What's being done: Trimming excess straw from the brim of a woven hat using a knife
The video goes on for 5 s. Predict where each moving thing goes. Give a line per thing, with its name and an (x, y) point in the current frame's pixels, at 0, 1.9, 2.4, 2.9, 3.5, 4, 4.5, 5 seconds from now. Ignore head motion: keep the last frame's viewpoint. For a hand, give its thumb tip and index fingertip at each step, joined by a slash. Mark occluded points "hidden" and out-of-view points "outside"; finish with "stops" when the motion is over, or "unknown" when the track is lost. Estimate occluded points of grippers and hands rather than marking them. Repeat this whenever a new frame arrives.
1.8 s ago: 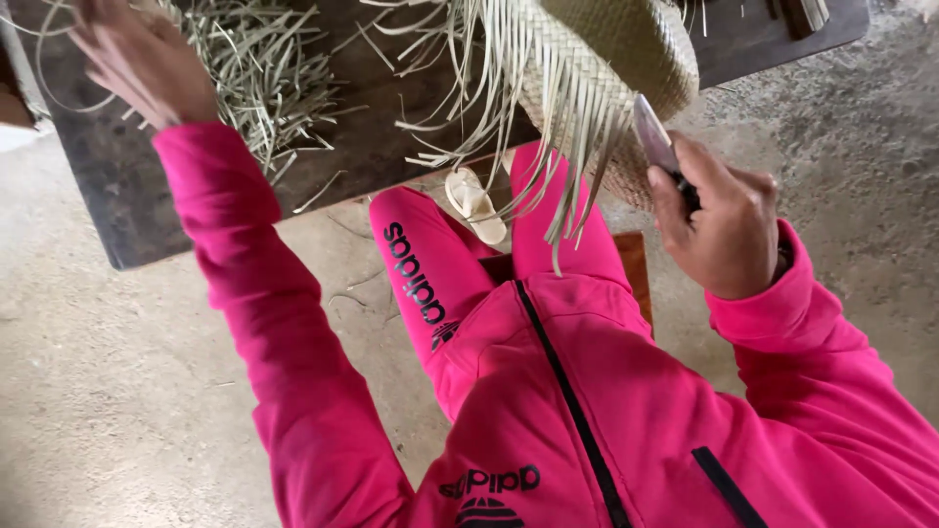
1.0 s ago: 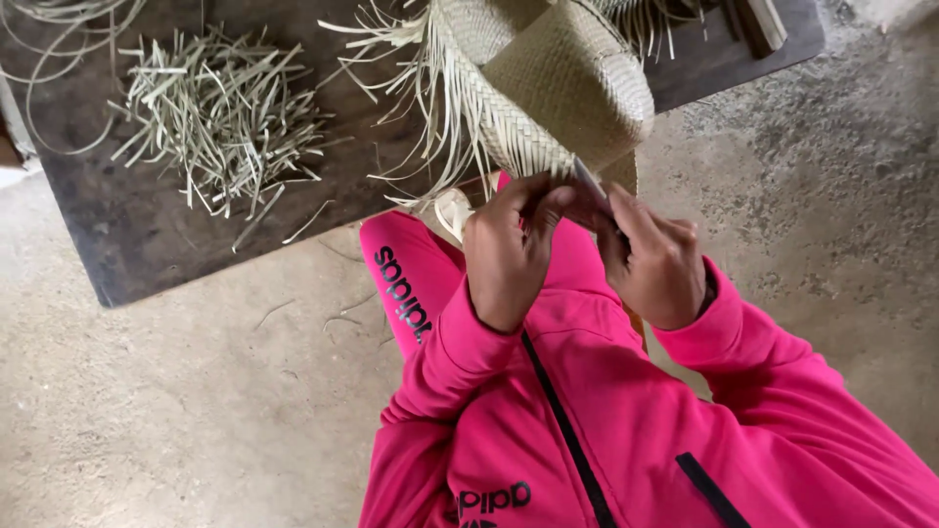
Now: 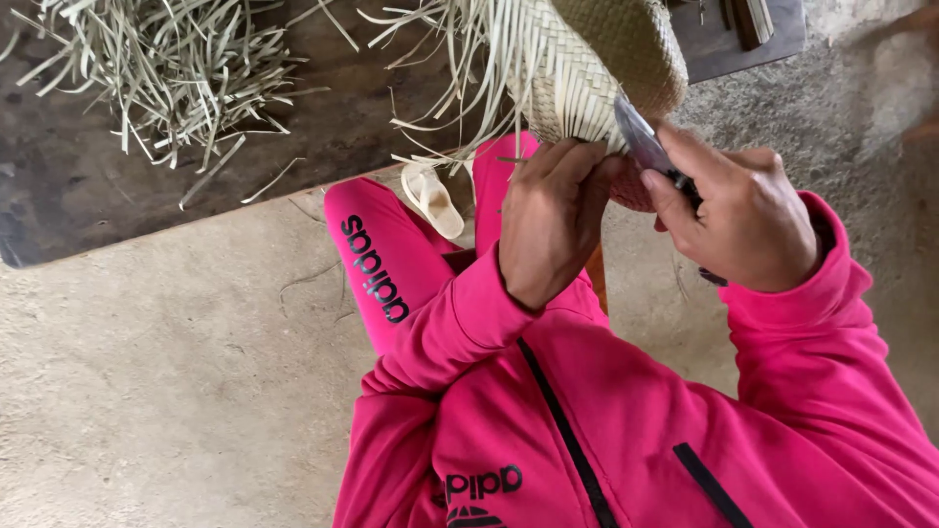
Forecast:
woven straw hat with fringed brim: (599, 66) (632, 33) (611, 5) (590, 12) (580, 20) (576, 32) (571, 43) (582, 41)
knife with dark wrapped handle: (650, 151) (663, 176) (635, 170) (681, 142) (675, 129) (671, 130) (657, 135) (676, 124)
left hand: (613, 164)/(610, 162) (415, 148)/(460, 158) (575, 189)/(569, 169) (617, 147)/(611, 166) (614, 146)/(597, 179) (610, 147)/(593, 178) (617, 154)/(609, 189) (532, 179)/(534, 193)
right hand: (651, 170)/(646, 133) (680, 214)/(687, 163) (654, 206)/(644, 169) (676, 157)/(678, 106) (668, 141)/(663, 100) (657, 139)/(652, 105) (649, 148)/(658, 109) (667, 142)/(674, 106)

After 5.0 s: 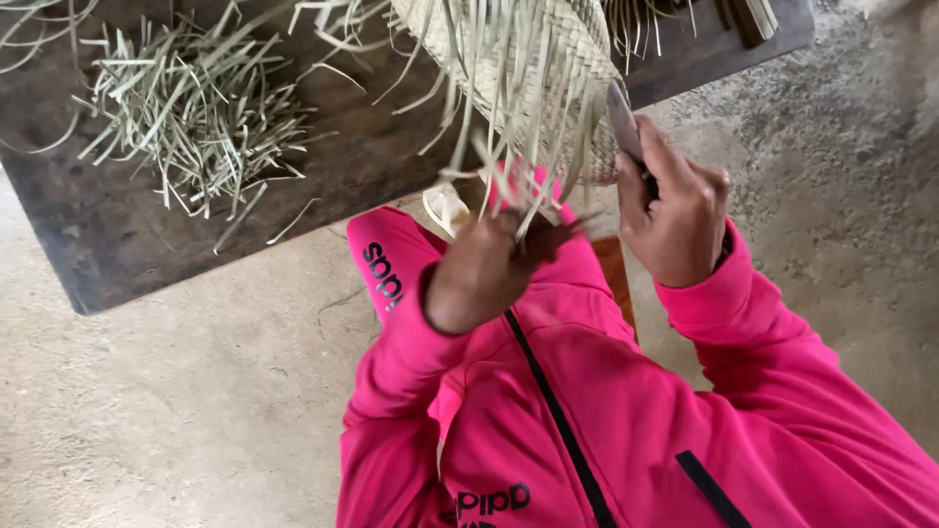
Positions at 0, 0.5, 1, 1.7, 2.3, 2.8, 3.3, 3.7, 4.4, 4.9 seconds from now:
woven straw hat with fringed brim: (528, 70) (513, 64) (530, 70) (548, 77) (545, 86) (546, 79) (537, 74) (530, 75) (534, 81) (540, 86)
knife with dark wrapped handle: (629, 138) (614, 152) (612, 167) (643, 153) (630, 155) (639, 146) (619, 163) (610, 166) (621, 158) (622, 156)
left hand: (492, 205)/(498, 217) (58, 20)/(65, 7) (582, 182)/(547, 167) (598, 153)/(596, 147) (601, 160)/(601, 159) (532, 211)/(547, 212) unknown
right hand: (624, 156)/(624, 122) (610, 170)/(620, 133) (616, 189)/(617, 155) (640, 170)/(632, 117) (632, 174)/(627, 134) (636, 164)/(639, 125) (620, 175)/(625, 140) (617, 192)/(618, 156) (625, 175)/(622, 122) (619, 172)/(623, 137)

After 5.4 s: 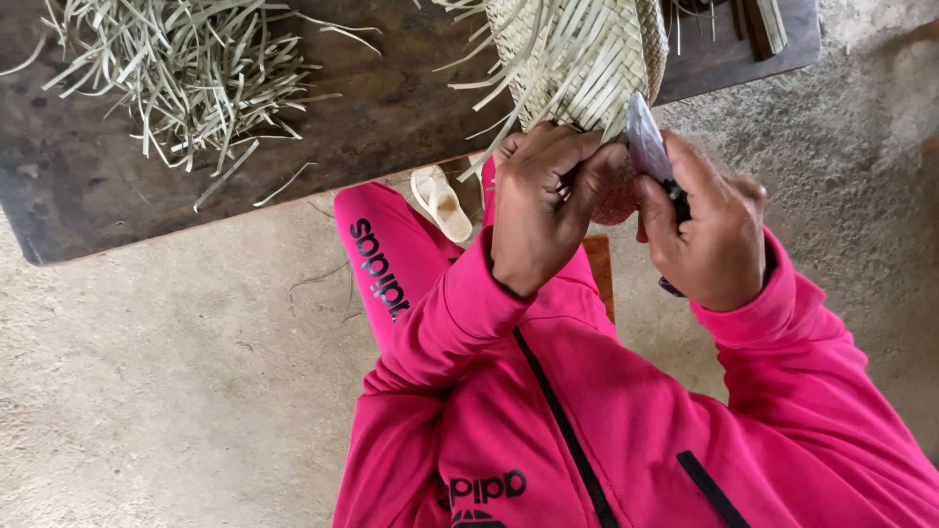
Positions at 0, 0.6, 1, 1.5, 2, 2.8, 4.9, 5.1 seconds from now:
woven straw hat with fringed brim: (584, 66) (572, 68) (584, 74) (569, 69) (576, 80) (581, 87) (576, 55) (576, 66)
knife with dark wrapped handle: (654, 158) (643, 144) (659, 144) (629, 162) (628, 185) (654, 184) (661, 151) (657, 161)
left hand: (618, 153)/(606, 177) (593, 181)/(589, 177) (118, 46)/(163, 47) (374, 202)/(400, 209) (610, 191)/(565, 178) (613, 182)/(606, 209) outside/(42, 205) outside
right hand: (646, 178)/(658, 134) (643, 168)/(647, 128) (656, 168)/(667, 127) (633, 188)/(640, 152) (622, 220)/(642, 179) (646, 204)/(660, 151) (658, 167)/(658, 142) (647, 177)/(654, 141)

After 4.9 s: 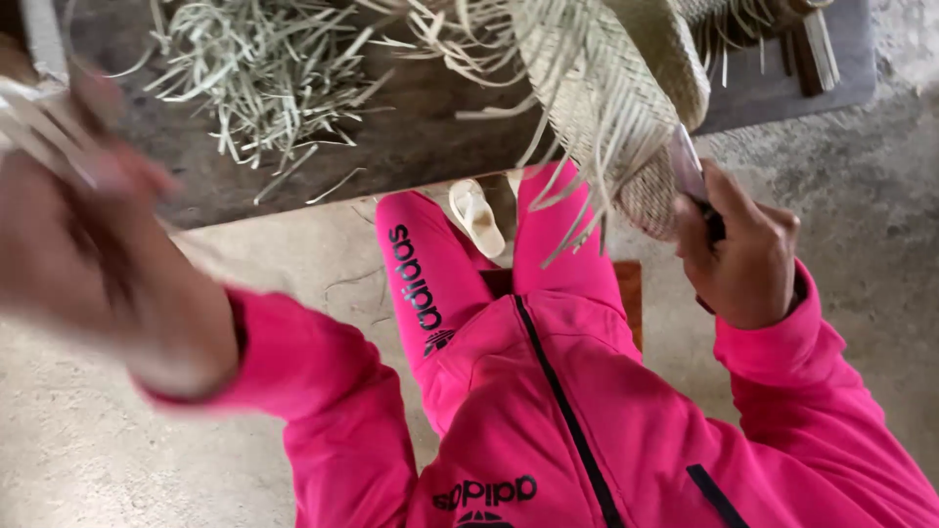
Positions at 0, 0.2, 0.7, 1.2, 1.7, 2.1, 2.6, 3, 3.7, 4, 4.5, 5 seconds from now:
woven straw hat with fringed brim: (616, 88) (615, 98) (622, 110) (516, 147) (512, 195) (521, 212) (527, 208) (527, 199) (587, 167) (593, 161) (572, 162) (575, 146)
knife with dark wrapped handle: (693, 182) (689, 191) (680, 222) (625, 200) (623, 211) (647, 225) (659, 220) (670, 226) (636, 246) (645, 237) (602, 251) (613, 246)
left hand: (66, 154)/(156, 187) (112, 28)/outside (614, 225)/(558, 168) (427, 218)/(412, 199) (448, 228)/(396, 208) (442, 238)/(415, 233) (442, 230)/(431, 229) (444, 254)/(426, 222) (532, 243)/(519, 199) (532, 404)/(511, 388) (544, 236)/(534, 210) (581, 218)/(584, 215)
right hand: (689, 196)/(691, 173) (677, 205)/(687, 172) (665, 233)/(661, 201) (617, 201)/(609, 172) (619, 209)/(603, 191) (642, 196)/(641, 222) (651, 197)/(657, 228) (663, 215)/(650, 207) (624, 254)/(622, 244) (634, 240)/(623, 228) (593, 258)/(592, 237) (609, 254)/(607, 232)

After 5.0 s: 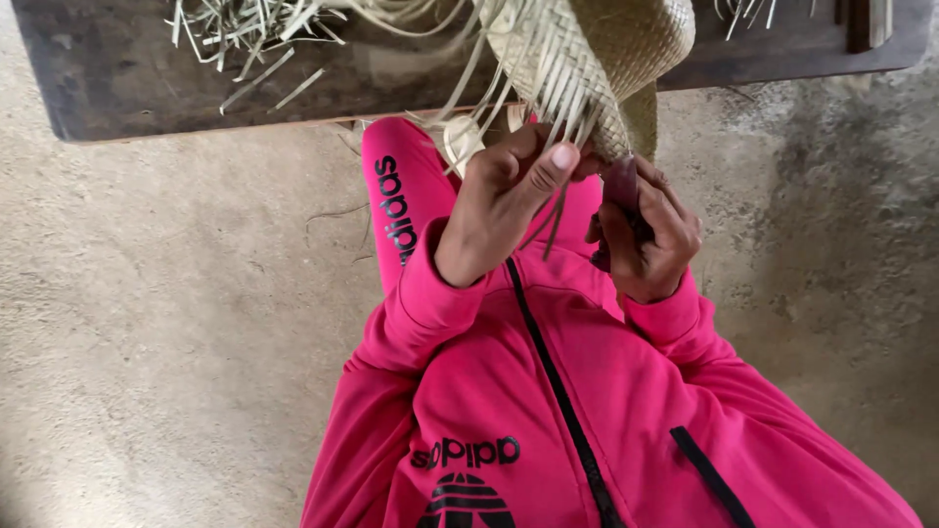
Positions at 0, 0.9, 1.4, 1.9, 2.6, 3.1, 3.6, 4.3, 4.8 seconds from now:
woven straw hat with fringed brim: (594, 62) (681, 64) (688, 68) (682, 76) (661, 84) (693, 46) (674, 60) (648, 66) (643, 59)
knife with dark wrapped handle: (619, 191) (727, 174) (725, 171) (713, 160) (683, 147) (688, 158) (663, 155) (605, 193) (669, 198)
left hand: (590, 150)/(593, 149) (659, 161)/(674, 162) (666, 164)/(674, 147) (672, 172)/(685, 161) (683, 217)/(697, 216) outside (566, 197)/(590, 180) (573, 163)/(571, 192) (618, 195)/(605, 213)
right hand: (613, 199)/(615, 174) (707, 181)/(712, 120) (705, 173)/(710, 118) (705, 181)/(733, 136) (665, 199)/(698, 153) (681, 178)/(700, 144) (658, 176)/(668, 141) (615, 212)/(607, 178) (659, 213)/(667, 172)

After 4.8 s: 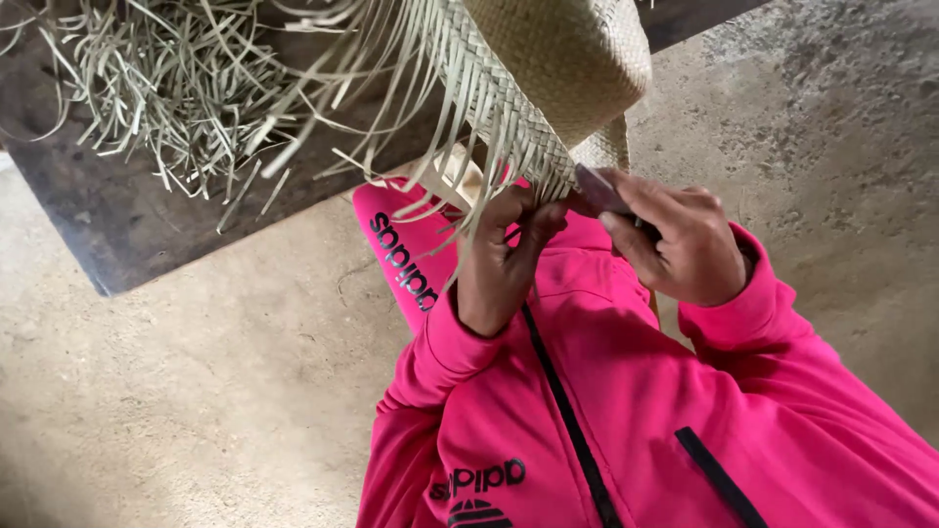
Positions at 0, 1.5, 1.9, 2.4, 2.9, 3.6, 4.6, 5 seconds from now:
woven straw hat with fringed brim: (536, 81) (494, 108) (518, 95) (536, 99) (539, 106) (556, 90) (586, 82) (577, 88)
knife with dark wrapped handle: (607, 197) (554, 215) (597, 179) (598, 179) (589, 182) (598, 174) (645, 138) (622, 143)
left hand: (557, 209)/(555, 227) (489, 215)/(505, 228) (548, 196)/(559, 208) (555, 198)/(560, 180) (561, 200)/(571, 184) (557, 186)/(566, 182) (607, 180)/(622, 147) (600, 165)/(617, 176)
right hand: (604, 212)/(596, 174) (558, 231)/(538, 198) (604, 194)/(585, 156) (601, 192)/(596, 165) (605, 193)/(595, 172) (617, 192)/(599, 162) (640, 154)/(639, 120) (627, 158)/(629, 129)

